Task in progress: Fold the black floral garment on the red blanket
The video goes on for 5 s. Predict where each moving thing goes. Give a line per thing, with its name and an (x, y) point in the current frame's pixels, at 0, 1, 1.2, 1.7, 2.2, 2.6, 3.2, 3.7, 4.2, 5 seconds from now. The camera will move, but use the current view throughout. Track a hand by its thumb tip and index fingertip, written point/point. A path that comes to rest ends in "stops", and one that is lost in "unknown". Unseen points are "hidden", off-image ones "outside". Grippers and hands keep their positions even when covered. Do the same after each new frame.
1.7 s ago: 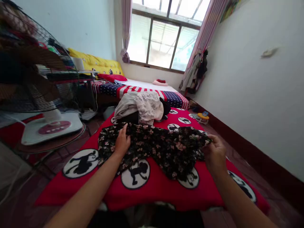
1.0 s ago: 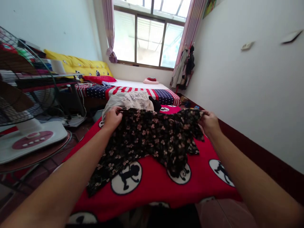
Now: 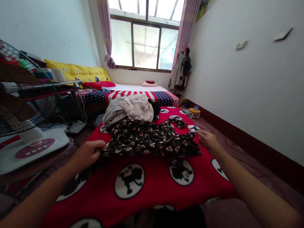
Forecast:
black floral garment: (145, 139) (146, 144) (145, 144) (148, 148) (148, 149) (151, 151) (149, 149) (146, 150) (143, 150) (142, 150)
left hand: (100, 153)/(104, 155) (140, 156)/(143, 150) (152, 167)/(155, 157) (172, 180)/(177, 182) (178, 178)/(183, 169) (150, 150)/(150, 142) (151, 150)/(151, 142) (140, 138)/(141, 133) (144, 140)/(140, 133) (140, 144)/(140, 149)
right hand: (195, 132)/(196, 135) (211, 150)/(210, 149) (193, 141)/(193, 142) (181, 126)/(180, 128) (178, 107)/(178, 109) (183, 129)/(185, 127) (187, 146)/(191, 149) (163, 130)/(162, 131) (180, 160)/(176, 153) (203, 153)/(202, 154)

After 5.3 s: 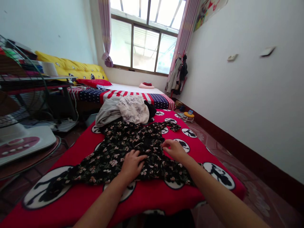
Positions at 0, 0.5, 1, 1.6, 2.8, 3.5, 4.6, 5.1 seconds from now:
black floral garment: (132, 151) (131, 150) (138, 151) (140, 151) (144, 153) stops
left hand: (142, 160)/(147, 156) (142, 163)/(147, 155) (147, 164)/(151, 156) (112, 162)/(113, 151) (108, 137)/(112, 133) (115, 126)/(118, 128) (129, 130)/(135, 128) (130, 127)/(135, 125)
right hand: (166, 147)/(163, 147) (144, 145)/(146, 144) (185, 146)/(187, 143) (158, 152)/(157, 150) (159, 151)/(157, 151) stops

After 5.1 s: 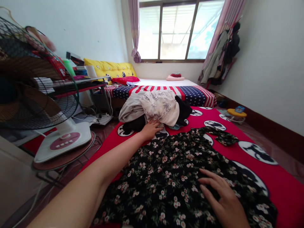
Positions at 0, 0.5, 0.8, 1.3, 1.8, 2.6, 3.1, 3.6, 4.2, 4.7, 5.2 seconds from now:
black floral garment: (176, 177) (176, 177) (174, 180) (169, 175) (173, 172) (172, 177) (173, 173) (170, 173) (169, 175) (168, 170) hidden
left hand: (157, 131)/(163, 129) (129, 154)/(130, 149) (124, 168)/(133, 163) (124, 130)/(122, 131) (152, 148)/(154, 142) (159, 138)/(150, 132) (158, 138)/(150, 132) (158, 138)/(151, 132) (158, 139)/(152, 133) (159, 136)/(159, 135) (167, 141)/(166, 134)
right hand: (202, 185)/(200, 181) (201, 184)/(199, 181) (201, 184)/(199, 181) (201, 183)/(198, 181) (202, 184)/(199, 182) (218, 149)/(218, 146) (234, 133)/(235, 133) (220, 128)/(223, 126) (217, 167)/(222, 164) (200, 134)/(202, 135) unknown

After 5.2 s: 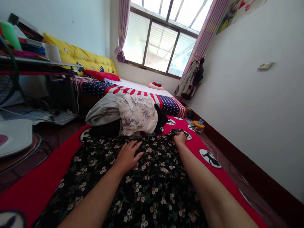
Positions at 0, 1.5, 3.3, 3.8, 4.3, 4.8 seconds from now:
left hand: (142, 151)/(142, 142) (72, 187)/(41, 202) (83, 151)/(73, 151) (87, 138)/(80, 137) (90, 132)/(84, 131) (52, 200)/(48, 197)

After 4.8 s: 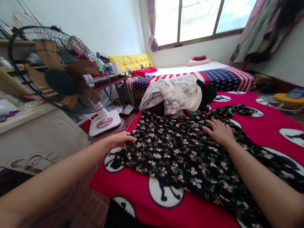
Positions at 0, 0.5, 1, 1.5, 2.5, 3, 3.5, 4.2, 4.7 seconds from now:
black floral garment: (183, 151) (180, 151) (180, 152) (178, 153) (184, 149) (179, 150) (172, 145) (167, 144) (167, 145)
left hand: (138, 143)/(136, 142) (131, 139)/(130, 131) (170, 120)/(169, 117) (170, 115)/(171, 115) (182, 147)/(183, 136) (182, 157)/(184, 145) (194, 174)/(197, 157) unknown
right hand: (203, 126)/(206, 120) (202, 127)/(206, 120) (207, 122)/(209, 119) (212, 112)/(208, 113) (272, 159)/(265, 158) outside (238, 161)/(232, 151) (237, 146)/(241, 143) (240, 140)/(244, 148)

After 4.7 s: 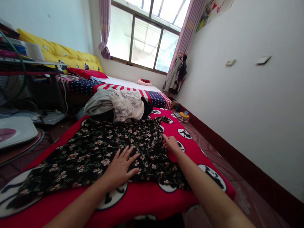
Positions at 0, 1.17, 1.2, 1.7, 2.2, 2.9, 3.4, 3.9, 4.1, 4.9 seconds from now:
black floral garment: (114, 151) (119, 151) (119, 152) (125, 150) (132, 151) (128, 153) (132, 145) (134, 141) (135, 141) (129, 140)
right hand: (162, 137)/(164, 141) (181, 136)/(183, 135) (180, 137)/(183, 137) (182, 154)/(182, 151) (185, 182)/(184, 174) (200, 175)/(200, 170) unknown

